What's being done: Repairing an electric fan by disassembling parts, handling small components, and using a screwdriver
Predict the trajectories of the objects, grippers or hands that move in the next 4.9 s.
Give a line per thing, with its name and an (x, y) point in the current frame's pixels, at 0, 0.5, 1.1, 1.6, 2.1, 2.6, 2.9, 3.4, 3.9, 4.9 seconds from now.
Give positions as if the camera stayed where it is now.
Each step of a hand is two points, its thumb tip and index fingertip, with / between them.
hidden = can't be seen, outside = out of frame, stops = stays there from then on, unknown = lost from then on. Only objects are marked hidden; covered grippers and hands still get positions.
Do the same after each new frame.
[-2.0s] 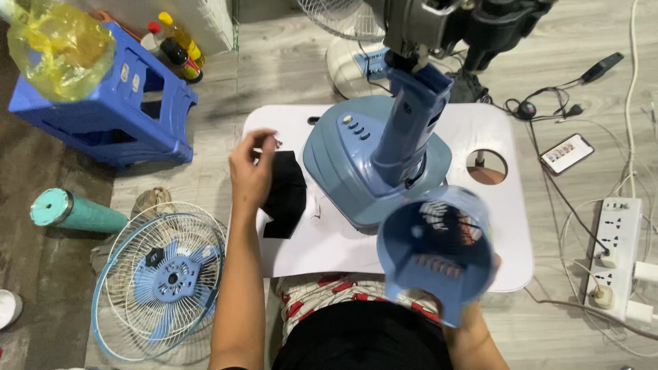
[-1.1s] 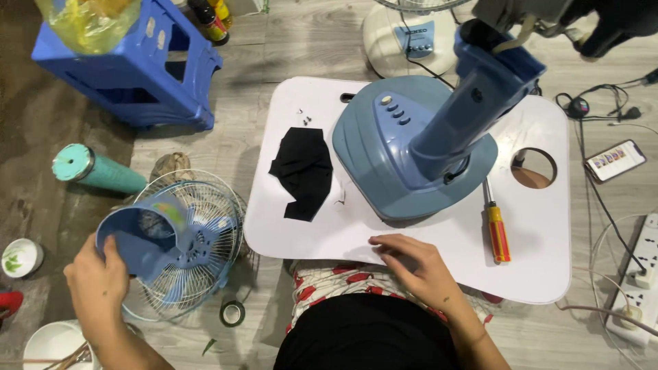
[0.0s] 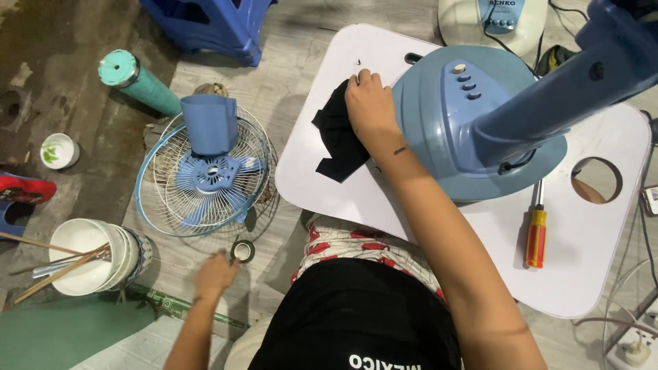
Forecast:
roll of green tape: (243, 251) (284, 267) (419, 217) (428, 222) (442, 212) (438, 210) (430, 219) (412, 219) (396, 200) (416, 214)
strip of green tape: hidden hidden hidden hidden hidden (465, 191) (447, 208) (438, 216) (436, 211) (424, 221)
left hand: (240, 260)/(226, 256) (289, 274)/(272, 279) (402, 250)/(429, 172) (404, 251)/(443, 188) (431, 246)/(436, 194) (428, 236)/(440, 196) (413, 226)/(441, 193) (409, 210)/(415, 196) (412, 202)/(418, 189) (416, 228)/(439, 203)
right hand: (359, 96)/(356, 79) (377, 111)/(367, 93) (420, 228)/(427, 192) (440, 215)/(440, 211) (438, 204)/(436, 204) (461, 193)/(457, 195) (478, 196)/(475, 199) (465, 220)/(464, 220) (471, 212)/(466, 215) (411, 223)/(415, 206)

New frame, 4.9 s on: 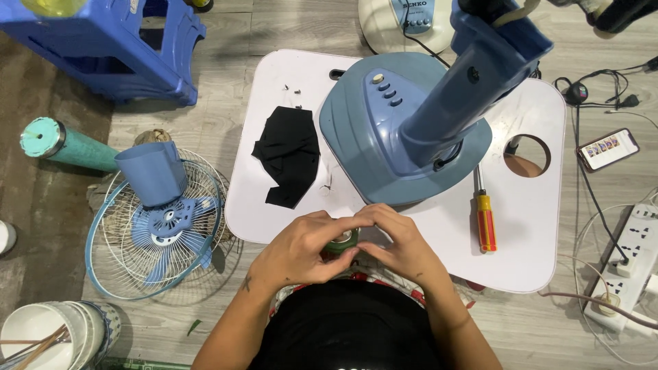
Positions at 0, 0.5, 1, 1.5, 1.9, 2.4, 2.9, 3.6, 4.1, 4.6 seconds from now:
roll of green tape: (340, 242) (337, 241) (333, 241) (333, 239) (333, 238) (330, 246) (332, 258) (266, 297) (224, 293) (237, 297)
left hand: (352, 250)/(368, 221) (347, 248)/(366, 223) (346, 247)/(363, 222) (345, 246)/(364, 221) (347, 247)/(363, 223) (349, 248)/(362, 240) (354, 268)/(357, 271) (279, 303)/(281, 290) (247, 297)/(248, 279) (282, 240)/(292, 237)
right hand: (352, 242)/(352, 225) (365, 247)/(366, 246) (364, 250)/(361, 244) (360, 252)/(360, 252) (357, 256)/(357, 249) (356, 248)/(364, 253) (353, 262)/(365, 267) (377, 267)/(374, 267) (401, 248)/(401, 240) (403, 250)/(407, 245)

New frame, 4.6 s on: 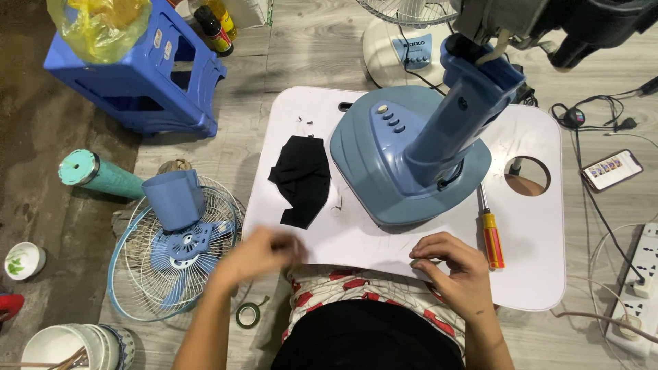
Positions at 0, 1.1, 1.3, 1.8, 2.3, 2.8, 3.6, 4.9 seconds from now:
strip of green tape: hidden hidden (413, 216) (410, 226) (409, 228) (408, 230) (410, 224) (411, 212)
small metal screw: (299, 120) (374, 170) (400, 203) (407, 225) (407, 227) (406, 229) (403, 222) (410, 210)
left hand: (295, 259)/(305, 256) (375, 176)/(374, 152) (405, 213)/(399, 199) (408, 231)/(404, 222) (407, 231)/(405, 224) (405, 231)/(405, 226) (398, 220)/(395, 223) (404, 214)/(405, 205)
right hand: (412, 266)/(415, 261) (409, 214)/(414, 207) (403, 221)/(409, 211) (404, 231)/(411, 224) (404, 229)/(412, 225) (402, 230)/(411, 224) (398, 233)/(410, 223) (410, 210)/(417, 208)

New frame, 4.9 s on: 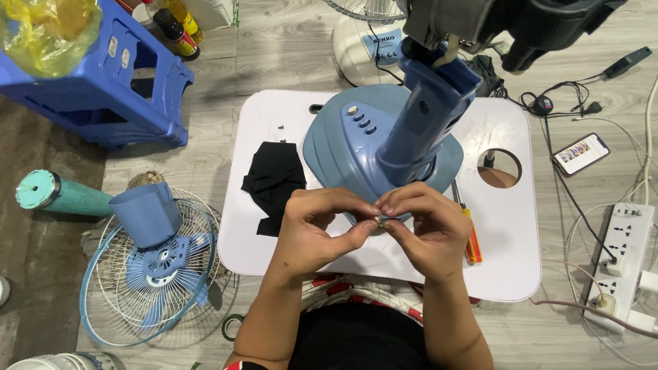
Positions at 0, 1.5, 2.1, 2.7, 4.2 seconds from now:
strip of green tape: (381, 221) (401, 195) (390, 193) (388, 193) (383, 196)
left hand: (374, 225)/(374, 215) (377, 212)/(376, 221) (377, 212)/(376, 209) (376, 217)/(378, 215) (370, 210)/(378, 215)

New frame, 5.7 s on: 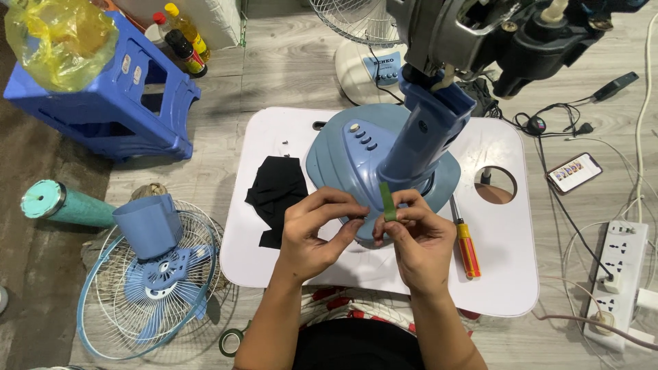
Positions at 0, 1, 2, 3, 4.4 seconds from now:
strip of green tape: (388, 201) (389, 196) (395, 229) (384, 204) (409, 216)
left hand: (360, 217)/(366, 214) (380, 214)/(387, 210) (372, 238)/(379, 238) (371, 229)/(374, 221) (379, 216)/(386, 214)
right hand: (386, 222)/(391, 221) (394, 223)/(383, 209) (390, 234)/(389, 221) (405, 223)/(382, 208) (395, 211)/(395, 205)

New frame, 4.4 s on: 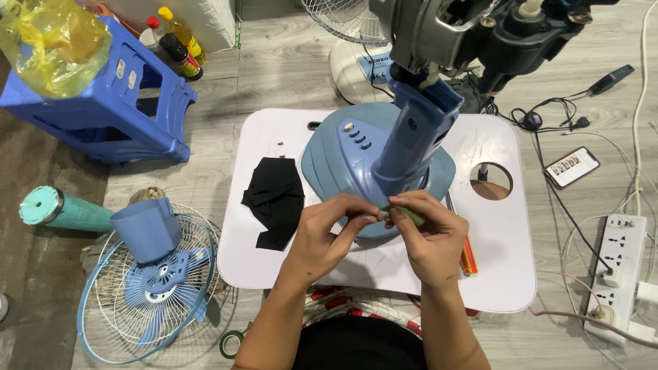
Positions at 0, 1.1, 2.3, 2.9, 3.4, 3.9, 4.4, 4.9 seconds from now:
strip of green tape: (403, 214) (383, 221) (379, 218) (380, 228) (376, 237) (373, 237) (379, 218) (377, 221)
left hand: (372, 215)/(380, 213) (381, 221)/(378, 219) (379, 221)/(372, 215) (384, 221)/(383, 215) (382, 224)/(384, 218) (381, 224)/(382, 220) (377, 225)/(375, 216) (375, 226)/(373, 216)
right hand: (390, 209)/(389, 204) (369, 219)/(367, 216) (380, 217)/(381, 216) (386, 219)/(390, 218) (387, 218)/(388, 222) (387, 220)/(384, 225) (387, 221)/(381, 223) (383, 219)/(384, 218)

